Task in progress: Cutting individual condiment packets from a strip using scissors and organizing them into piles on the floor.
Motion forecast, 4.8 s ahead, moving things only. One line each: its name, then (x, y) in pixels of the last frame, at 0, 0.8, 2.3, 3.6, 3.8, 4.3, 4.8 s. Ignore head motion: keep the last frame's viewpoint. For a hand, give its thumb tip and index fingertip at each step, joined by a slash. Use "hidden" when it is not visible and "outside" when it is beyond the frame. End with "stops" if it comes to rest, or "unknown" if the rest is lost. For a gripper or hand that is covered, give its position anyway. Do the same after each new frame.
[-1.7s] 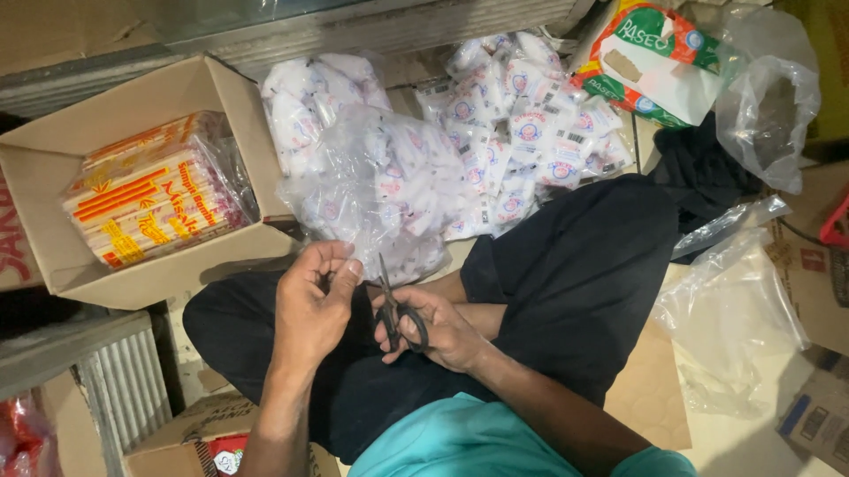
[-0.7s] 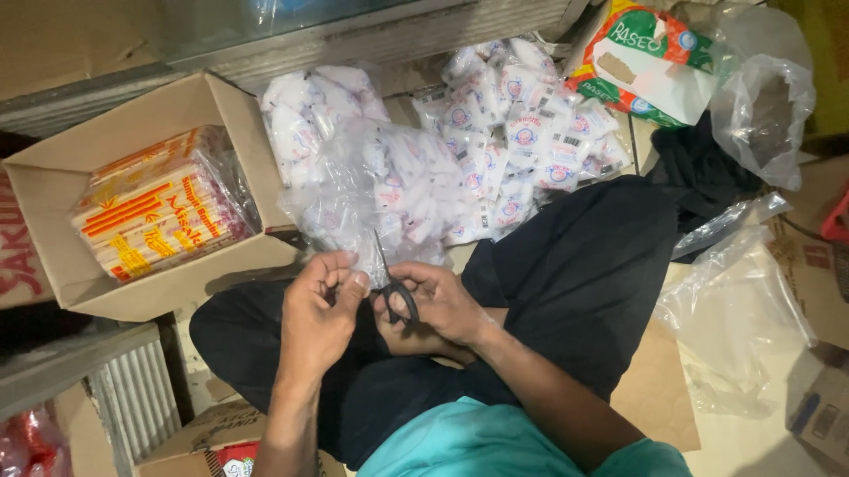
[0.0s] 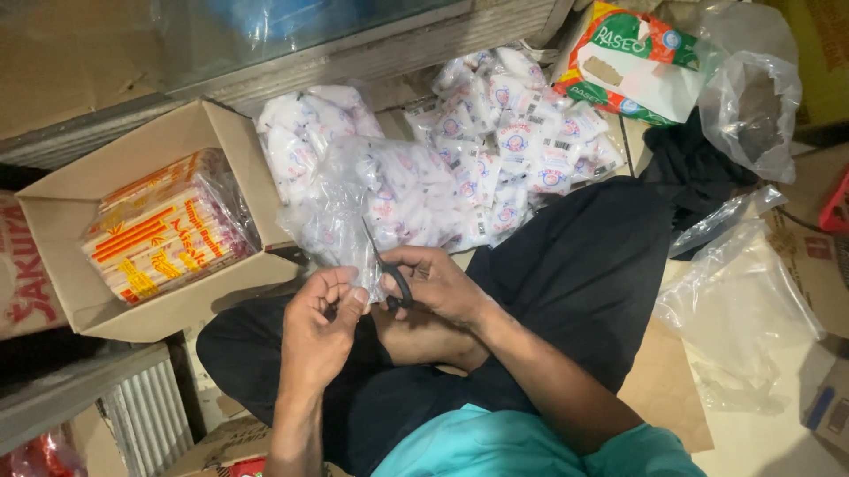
black-handled scissors: (387, 273) (388, 266) (379, 221) (369, 211) (369, 212) (454, 220) (601, 226)
clear plastic packet bag: (374, 203) (387, 194) (398, 194) (394, 191) (395, 190) (406, 195) (406, 195)
clear plastic offcut: hidden hidden (350, 259) (332, 255) (323, 257) (342, 206) (559, 250)
left hand: (365, 294)/(358, 274) (361, 232)/(359, 253) (367, 247)/(367, 266) (331, 236)/(340, 251) (318, 254)/(330, 255) (358, 224)/(358, 239) (439, 254)/(433, 239)
right hand: (382, 284)/(371, 265) (383, 286)/(372, 260) (369, 225)/(366, 217) (360, 202)/(357, 219) (358, 209)/(355, 212) (435, 244)/(440, 195) (568, 262)/(603, 223)

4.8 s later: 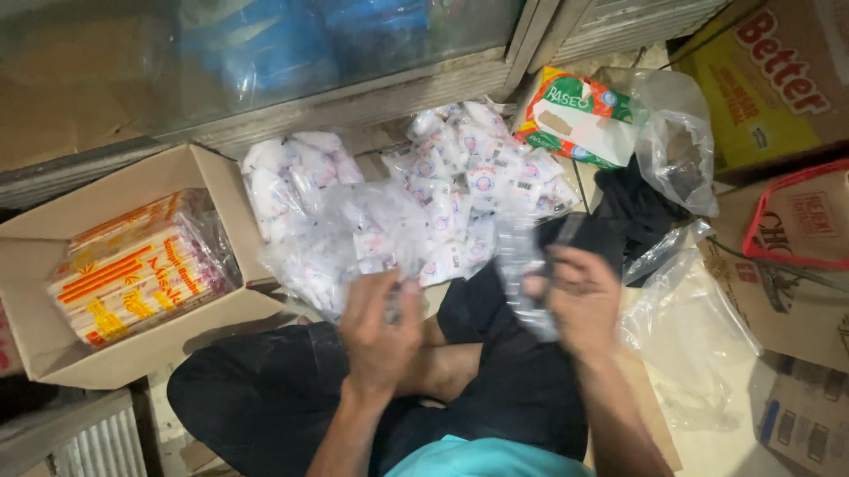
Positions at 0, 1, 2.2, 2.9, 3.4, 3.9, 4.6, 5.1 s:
black-handled scissors: (557, 254) (487, 229) (485, 206) (500, 210) (513, 213) stops
clear plastic packet bag: (378, 232) (378, 232) (394, 220) (394, 231) (403, 230) (403, 259) (419, 210) (424, 204)
left hand: (413, 281)/(406, 266) (372, 252)/(385, 226) (355, 211)/(340, 191) (360, 221)/(332, 210) (393, 227)/(355, 202) (400, 282)/(348, 270) (376, 208)/(347, 200) (391, 157)/(387, 158)
right hand: (531, 288)/(559, 252) (479, 235)/(502, 201) (492, 225)/(490, 196) (500, 210)/(493, 187) (433, 237)/(451, 232) (438, 221)/(430, 233) (453, 207)/(467, 162) (453, 172)/(462, 159)

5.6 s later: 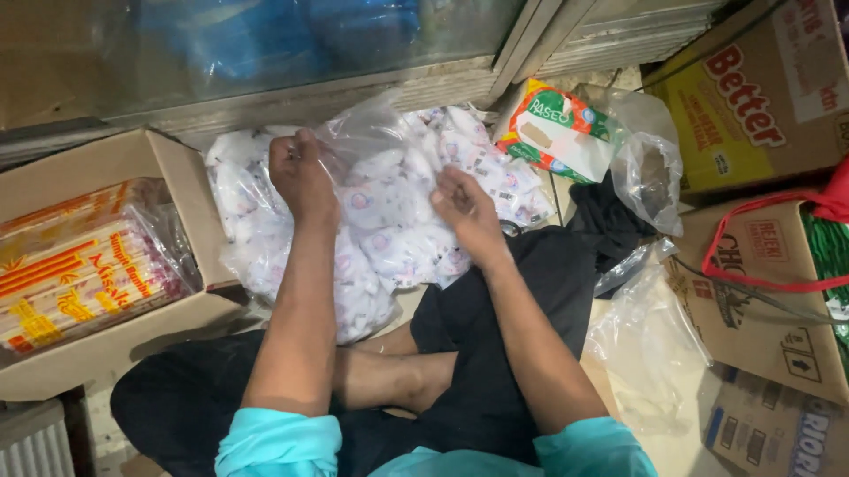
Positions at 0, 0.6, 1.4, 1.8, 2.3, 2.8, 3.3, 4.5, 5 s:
black-handled scissors: (507, 228) (507, 228) (507, 228) (465, 232) (500, 196) (504, 199) (482, 234) (454, 379) (454, 379)
clear plastic packet bag: (371, 166) (335, 128) (670, 323) stops
strip of white condiment packets: hidden hidden hidden hidden hidden (436, 195) (430, 197) (441, 183) (457, 220)
left hand: (306, 134)/(313, 146) (235, 141)/(251, 159) (438, 282)/(416, 227) (426, 281)/(406, 227) (431, 272)/(402, 245) (427, 189)/(413, 152) (422, 196)/(414, 173) (402, 200)/(396, 180) (423, 224)/(398, 188)
right hand: (433, 195)/(447, 169) (436, 218)/(459, 174) (689, 308)/(763, 309) (470, 245)/(476, 216) (490, 206)/(491, 193) (474, 206)/(478, 194) (445, 227)/(460, 207) (491, 199)/(492, 172) (520, 246)/(513, 185)

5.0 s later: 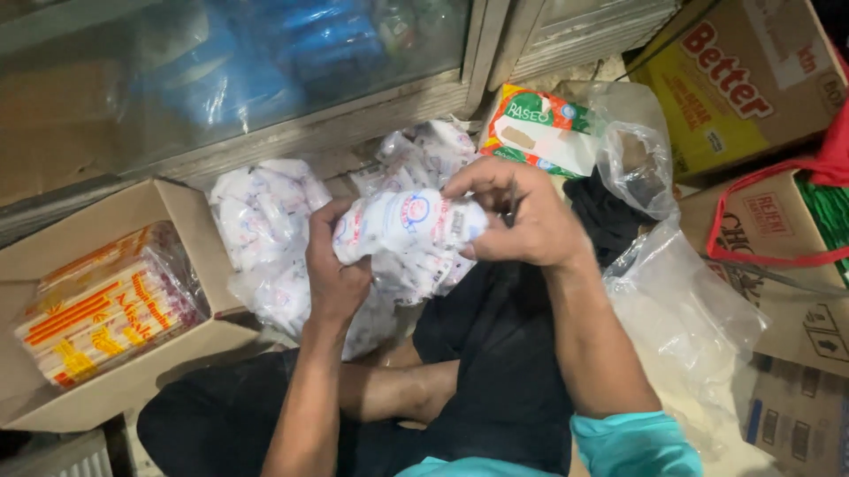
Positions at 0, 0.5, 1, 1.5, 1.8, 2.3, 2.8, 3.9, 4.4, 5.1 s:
strip of white condiment packets: (405, 228) (362, 359) (349, 348) (361, 348) (360, 349) (355, 338) (352, 338) (384, 316) (368, 309) (359, 303)
left hand: (378, 234)/(350, 201) (297, 376)/(359, 324) (365, 365)/(346, 302) (378, 367)/(363, 312) (382, 351)/(367, 327) (337, 314)/(340, 310) (324, 304)/(334, 314) (404, 333)/(400, 326) (396, 307)/(395, 308) (354, 291)/(361, 287)
right hand: (462, 249)/(452, 190) (410, 360)/(338, 326) (372, 343)/(366, 292) (373, 337)/(374, 315) (370, 330)/(371, 313) (374, 319)/(381, 309) (358, 329)/(366, 315) (403, 220)/(409, 235) (388, 269)/(394, 277) (372, 289)/(379, 283)

